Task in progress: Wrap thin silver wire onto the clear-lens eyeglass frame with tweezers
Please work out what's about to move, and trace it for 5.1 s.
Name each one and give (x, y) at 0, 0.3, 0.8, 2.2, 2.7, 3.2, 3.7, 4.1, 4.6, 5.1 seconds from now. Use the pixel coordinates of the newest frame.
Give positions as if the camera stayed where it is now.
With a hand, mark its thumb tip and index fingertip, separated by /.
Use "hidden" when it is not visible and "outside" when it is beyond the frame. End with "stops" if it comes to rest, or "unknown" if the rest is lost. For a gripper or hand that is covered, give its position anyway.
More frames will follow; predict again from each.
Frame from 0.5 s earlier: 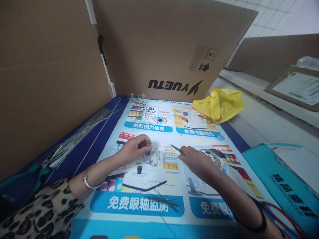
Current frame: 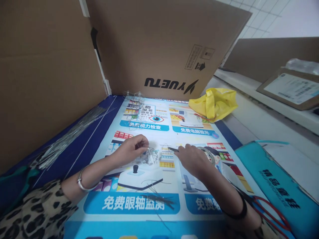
black tweezers: (174, 150) (173, 149) (174, 146) (170, 147) (168, 144) (158, 142) (162, 142) (157, 144) hidden hidden
clear-lens eyeglass frame with silver wire: (150, 155) (150, 154) (151, 155) (152, 155) (152, 155) (152, 156) (152, 158) (149, 170) (147, 166) (149, 164)
left hand: (144, 149)/(146, 148) (144, 149)/(147, 148) (146, 150)/(147, 149) (146, 151)/(147, 152) (147, 152)/(148, 153) (148, 151)/(150, 150) (147, 155)/(149, 159) (145, 165)/(152, 165) (144, 159)/(146, 156) (145, 158)/(147, 156)
right hand: (178, 153)/(182, 154) (176, 153)/(180, 152) (176, 149)/(182, 149) (172, 149)/(177, 149) (170, 147)/(175, 148) (162, 146)/(165, 144) (163, 146)/(169, 146) (158, 144)/(158, 143) (144, 139)/(143, 140) (153, 149)/(152, 149)

